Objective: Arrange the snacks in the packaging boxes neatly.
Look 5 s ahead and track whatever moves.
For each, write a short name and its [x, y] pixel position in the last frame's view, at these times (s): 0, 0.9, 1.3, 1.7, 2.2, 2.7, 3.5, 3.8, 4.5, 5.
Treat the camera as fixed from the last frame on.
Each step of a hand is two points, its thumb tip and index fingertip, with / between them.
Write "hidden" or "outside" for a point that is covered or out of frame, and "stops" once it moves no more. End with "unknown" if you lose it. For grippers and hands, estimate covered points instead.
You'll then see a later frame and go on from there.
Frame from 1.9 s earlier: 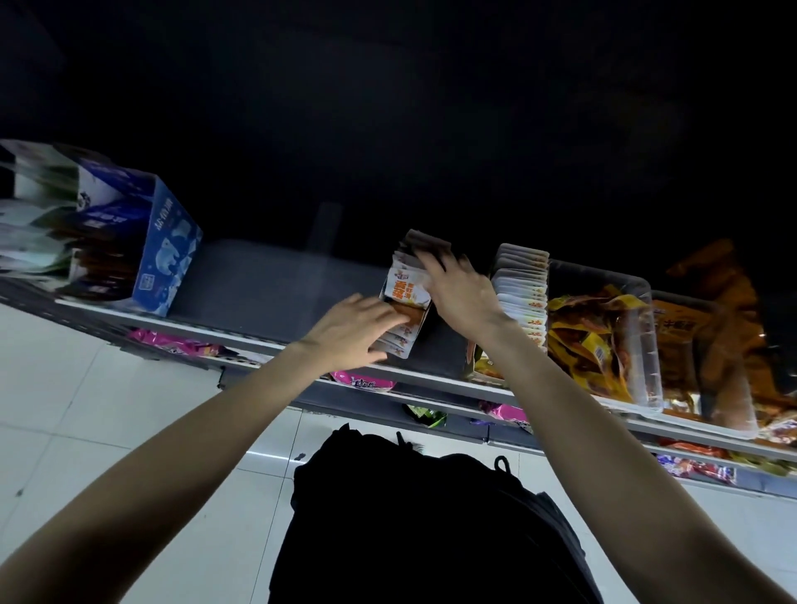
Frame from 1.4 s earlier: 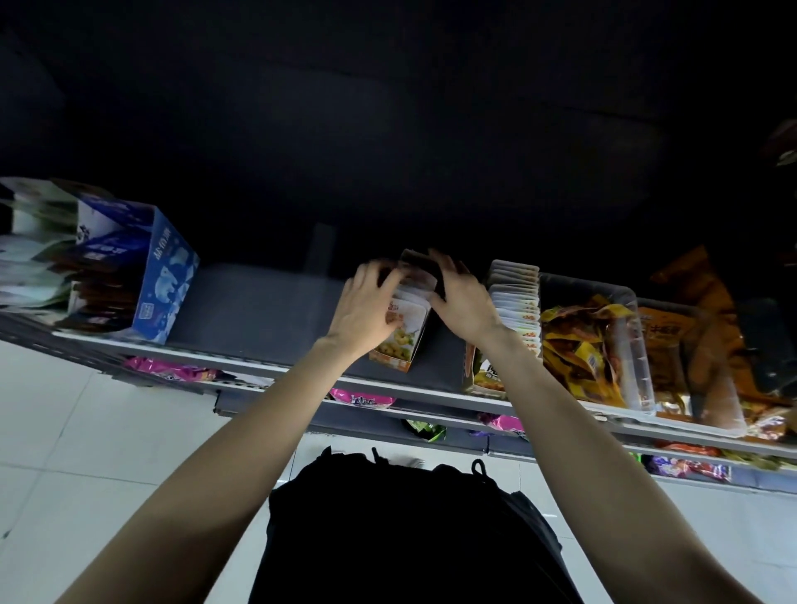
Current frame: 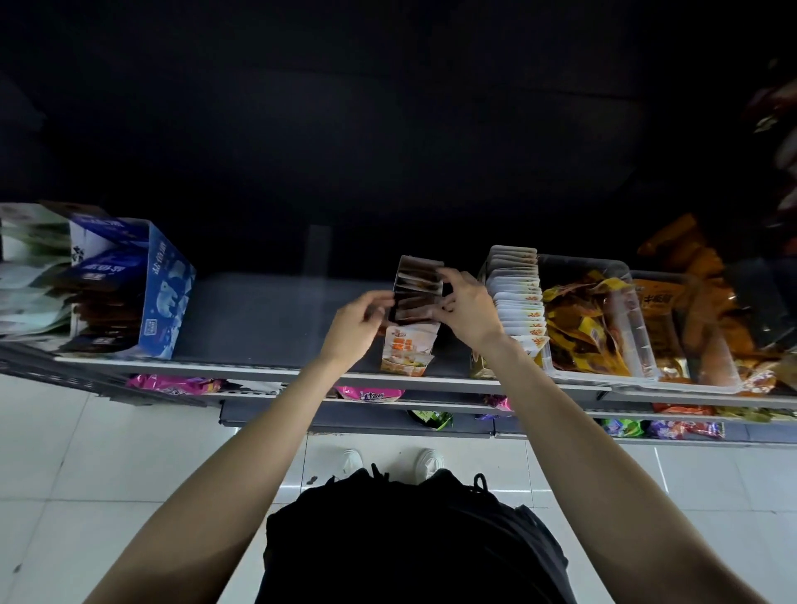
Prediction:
left hand: [383, 309]/[394, 295] [406, 264]/[395, 246] [413, 341]/[410, 301] [397, 295]/[372, 269] [426, 297]/[407, 258] [445, 297]/[419, 241] [415, 306]/[421, 262] [414, 316]/[420, 267] [403, 279]/[399, 252] [416, 297]/[398, 264]
right hand: [432, 309]/[436, 269] [442, 271]/[454, 244] [449, 309]/[447, 275] [436, 302]/[448, 272] [432, 292]/[453, 248] [450, 274]/[432, 238] [455, 246]/[444, 234] [448, 257]/[443, 251] [446, 276]/[444, 265] [441, 278]/[449, 245]

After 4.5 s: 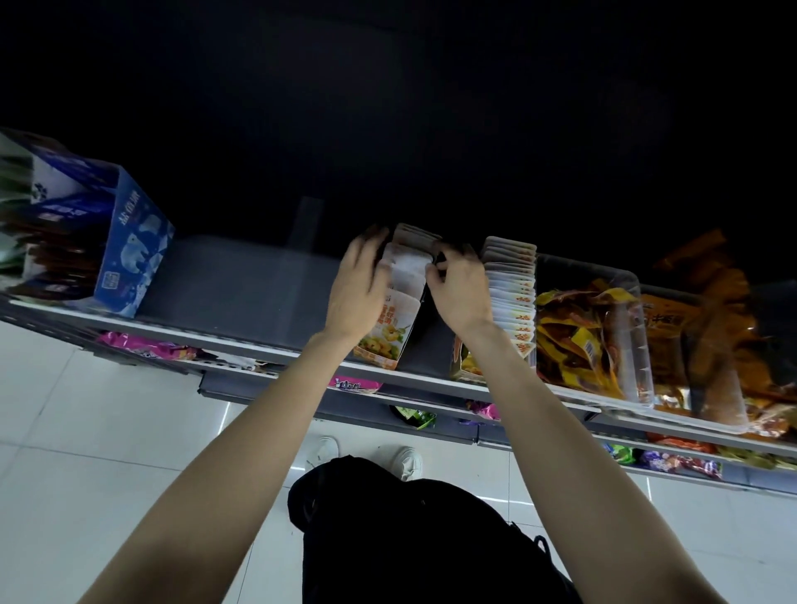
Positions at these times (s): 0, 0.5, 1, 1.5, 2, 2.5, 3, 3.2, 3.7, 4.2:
box of white and orange snack packets: [397, 299] [401, 296] [403, 298] [403, 297] [405, 298] [405, 296] [404, 294] [411, 291] [430, 295] [433, 296]
left hand: [383, 259]/[383, 230] [397, 282]/[382, 244] [388, 334]/[376, 267] [394, 316]/[376, 262] [399, 284]/[393, 238] [382, 319]/[374, 276] [378, 309]/[382, 273] [389, 308]/[392, 273] [406, 319]/[407, 280] [393, 312]/[381, 280]
right hand: [432, 263]/[432, 251] [427, 265]/[440, 230] [410, 302]/[431, 266] [415, 289]/[441, 260] [423, 282]/[439, 252] [407, 346]/[417, 305] [410, 332]/[418, 294] [413, 331]/[429, 290] [424, 407]/[415, 382] [408, 362]/[401, 344]

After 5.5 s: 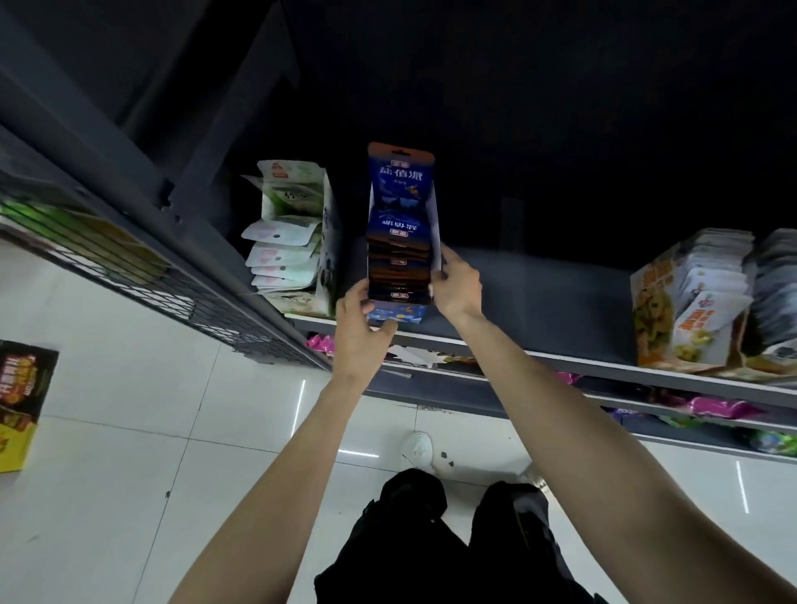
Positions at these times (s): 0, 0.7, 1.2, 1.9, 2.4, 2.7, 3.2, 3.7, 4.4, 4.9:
blue box of snack packets: [401, 243] [596, 272] [616, 276] [620, 273] [626, 273] [622, 272] [635, 269] [632, 270] [629, 271] [625, 270]
left hand: [390, 322]/[370, 281] [558, 308]/[548, 291] [589, 265]/[603, 247] [600, 241]/[604, 237] [592, 332]/[598, 287] [579, 322]/[601, 289] [592, 259]/[598, 253] [606, 316]/[601, 302] [593, 290]/[609, 221] [597, 277]/[604, 222]
right hand: [438, 268]/[435, 241] [621, 308]/[617, 275] [646, 308]/[654, 282] [625, 317]/[625, 307] [646, 241]/[645, 234] [643, 244]/[641, 234] [631, 274]/[644, 238] [640, 250]/[639, 231] [639, 254]/[644, 228] [652, 218]/[646, 212]

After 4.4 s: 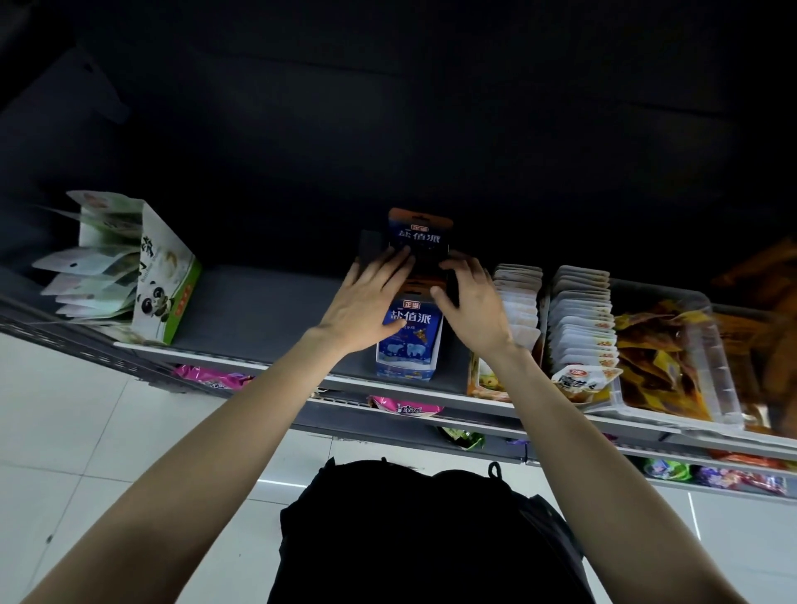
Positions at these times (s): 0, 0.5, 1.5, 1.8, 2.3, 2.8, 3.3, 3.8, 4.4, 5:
blue box of snack packets: [413, 303] [414, 302] [410, 318] [409, 318] [407, 317] [409, 319] [408, 316] stops
left hand: [403, 320]/[410, 255] [405, 307]/[409, 256] [409, 317]/[418, 276] [401, 278]/[408, 270] [399, 281]/[406, 269] [400, 249]/[402, 245] [391, 331]/[400, 297] [391, 330]/[402, 302] [388, 298]/[400, 270] [374, 259]/[376, 255]
right hand: [436, 287]/[443, 263] [449, 253]/[446, 248] [432, 266]/[421, 240] [446, 249]/[431, 229] [446, 279]/[431, 263] [440, 250]/[433, 246] [425, 334]/[419, 299] [423, 347]/[419, 302] [429, 287]/[429, 269] [439, 290]/[451, 273]

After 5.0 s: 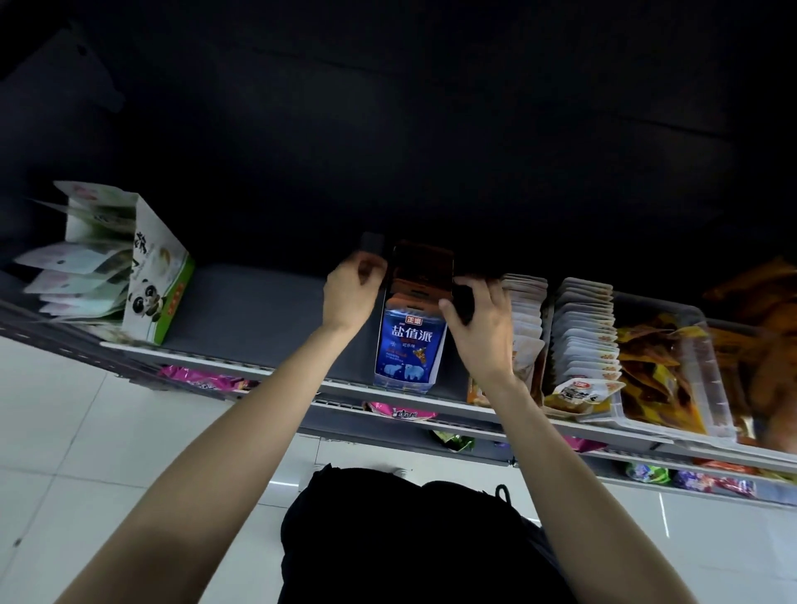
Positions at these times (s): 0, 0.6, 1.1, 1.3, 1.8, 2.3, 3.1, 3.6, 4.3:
blue box of snack packets: [415, 319] [417, 318] [415, 317] [415, 316] [413, 315] [415, 315] [414, 315] [433, 320] [447, 323]
left hand: [380, 264]/[382, 260] [408, 336]/[388, 269] [392, 318]/[399, 266] [402, 319]/[416, 277] [393, 308]/[394, 284] [401, 297]/[399, 257] [401, 308]/[373, 270] [403, 337]/[416, 294] [418, 344]/[407, 301]
right hand: [447, 299]/[458, 281] [440, 319]/[462, 270] [442, 324]/[454, 281] [442, 320]/[440, 288] [434, 303]/[440, 298] [433, 316]/[456, 279] [443, 315]/[474, 278] [455, 343]/[480, 310] [468, 365]/[469, 328]

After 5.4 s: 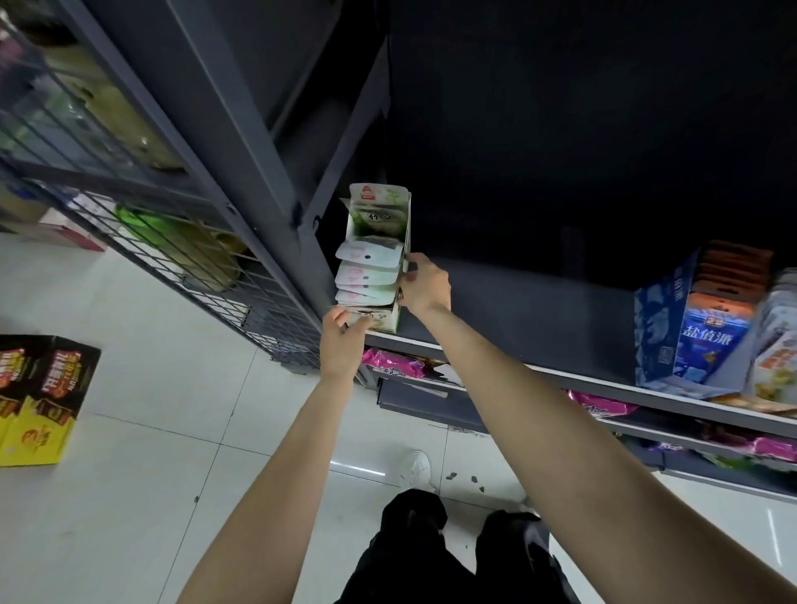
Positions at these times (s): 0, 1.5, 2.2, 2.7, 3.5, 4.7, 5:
white and green box of snack packets: [374, 259] [606, 299] [607, 297] [607, 299] [607, 299] [606, 297] [599, 307]
left hand: [369, 317]/[349, 310] [574, 333]/[584, 279] [586, 353]/[595, 309] [599, 274]/[607, 267] [596, 354]/[598, 319] [580, 320]/[597, 300] [585, 353]/[581, 326]
right hand: [403, 277]/[404, 260] [642, 329]/[661, 287] [639, 254]/[657, 223] [651, 262]/[654, 242] [637, 266]/[658, 238] [611, 325]/[635, 253] [608, 320]/[631, 249]

